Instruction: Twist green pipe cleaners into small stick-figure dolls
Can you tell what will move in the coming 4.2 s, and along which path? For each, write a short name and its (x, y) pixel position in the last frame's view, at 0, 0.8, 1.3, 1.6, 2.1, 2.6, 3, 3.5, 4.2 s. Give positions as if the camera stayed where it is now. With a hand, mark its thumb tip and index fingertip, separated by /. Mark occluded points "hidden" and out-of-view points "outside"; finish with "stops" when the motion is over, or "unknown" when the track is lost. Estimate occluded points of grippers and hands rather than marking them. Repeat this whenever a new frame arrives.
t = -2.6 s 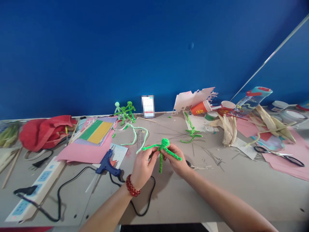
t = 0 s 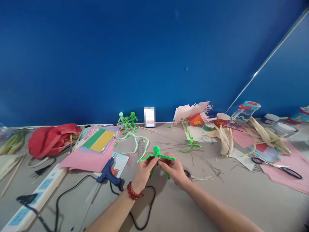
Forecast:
green pipe-cleaner stick doll: (157, 157) (161, 158) (162, 159) (162, 160) (162, 162) (162, 160) (162, 161) (163, 158) (160, 158)
left hand: (158, 158)/(158, 155) (165, 164)/(163, 162) (162, 162)/(164, 162) (163, 164)/(165, 163) (161, 163)/(160, 169) (164, 163)/(164, 164) (163, 164)/(161, 169) (166, 165)/(165, 163) (160, 159)/(160, 159)

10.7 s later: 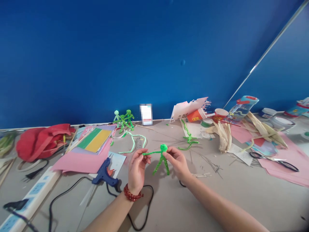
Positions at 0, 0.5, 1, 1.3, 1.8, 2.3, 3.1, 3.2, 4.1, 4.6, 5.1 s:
green pipe-cleaner stick doll: (163, 155) (164, 153) (165, 153) (163, 153) (163, 152) (155, 157) (149, 157) (149, 156) (148, 155) (155, 157) (162, 178)
loosely twisted green pipe-cleaner bundle: (189, 139) (189, 139) (189, 139) (189, 139) (189, 139) (189, 139) (187, 152) (183, 155) (176, 163) (176, 154) (173, 158)
left hand: (143, 154)/(146, 151) (147, 154)/(147, 157) (143, 153)/(148, 157) (146, 154)/(149, 159) (145, 154)/(152, 156) (159, 159)/(157, 161) (152, 158)/(152, 158) (150, 157)/(151, 157) (152, 156)/(155, 158) (158, 159)/(157, 162) (170, 181)/(176, 174)
right hand: (163, 153)/(165, 155) (165, 152)/(167, 154) (166, 151)/(168, 153) (164, 151)/(166, 154) (165, 150)/(167, 154) (163, 150)/(161, 153) (182, 144)/(179, 139) (179, 148)/(175, 143) (174, 154)/(171, 147) (176, 148)/(174, 143) (174, 150)/(174, 145)

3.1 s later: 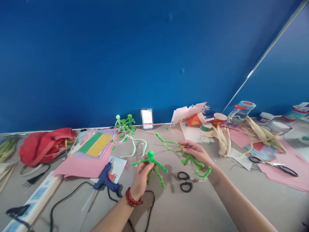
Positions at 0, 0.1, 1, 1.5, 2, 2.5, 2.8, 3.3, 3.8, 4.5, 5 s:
green pipe-cleaner stick doll: (151, 161) (150, 161) (150, 159) (156, 161) (164, 183) (162, 183) (164, 187) (147, 166) (148, 160) (149, 161) (158, 164)
loosely twisted green pipe-cleaner bundle: (187, 157) (183, 160) (177, 168) (176, 159) (174, 162) (162, 164) (162, 158) (178, 150) (177, 150) (171, 152) (173, 151)
left hand: (153, 162)/(153, 162) (152, 162)/(152, 161) (153, 161)/(156, 162) (159, 164)/(158, 166) (171, 186)/(176, 179) (166, 184)/(174, 182) (166, 189)/(175, 185) (154, 165)/(157, 170) (154, 159)/(157, 161) (154, 160)/(158, 160) (158, 165)/(158, 159)
right hand: (183, 149)/(179, 144) (180, 153)/(176, 147) (175, 159)/(171, 152) (177, 153)/(175, 148) (175, 155)/(174, 150) (171, 167)/(169, 166) (175, 157)/(174, 158) (180, 155)/(183, 151) (180, 153)/(182, 153) (179, 156)/(180, 153) (180, 156)/(180, 151)

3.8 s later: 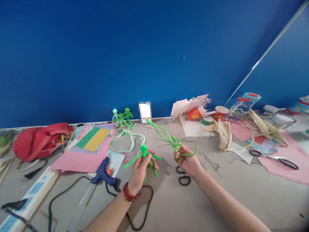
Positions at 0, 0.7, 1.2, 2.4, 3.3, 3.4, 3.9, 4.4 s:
green pipe-cleaner stick doll: (145, 155) (147, 156) (156, 158) (158, 149) stops
loosely twisted green pipe-cleaner bundle: (175, 144) (170, 146) (171, 145) (153, 159) (153, 176) (156, 180) (159, 155) (165, 157)
left hand: (151, 154)/(155, 156) (152, 154)/(156, 154) (156, 159)/(156, 154) (153, 159)/(153, 159) (163, 168)/(164, 170) (163, 169)/(164, 169) (164, 169)/(163, 167) (161, 167)/(161, 174)
right hand: (179, 147)/(181, 147) (177, 151)/(179, 147) (179, 150)/(179, 146) (164, 166)/(165, 158) (166, 165)/(166, 170) (166, 164)/(167, 169) (167, 163)/(168, 168) (169, 165)/(168, 169)

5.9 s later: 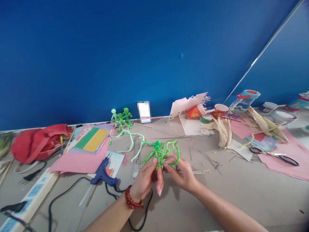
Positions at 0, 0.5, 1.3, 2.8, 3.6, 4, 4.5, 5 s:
loosely twisted green pipe-cleaner bundle: (165, 155) (175, 150) (174, 153) (173, 170) (171, 164) (171, 163) (174, 168) (172, 163)
left hand: (156, 160)/(159, 177) (157, 161)/(158, 177) (160, 168)/(161, 170) (158, 165)/(158, 176) (156, 165)/(160, 164) (161, 168)/(164, 167) (156, 160)/(157, 172) (158, 165)/(159, 162)
right hand: (166, 165)/(165, 169) (167, 165)/(165, 169) (168, 164)/(168, 168) (167, 173)/(162, 175) (168, 162)/(170, 168) (167, 160)/(168, 165) (169, 168)/(166, 171) (170, 164)/(169, 168)

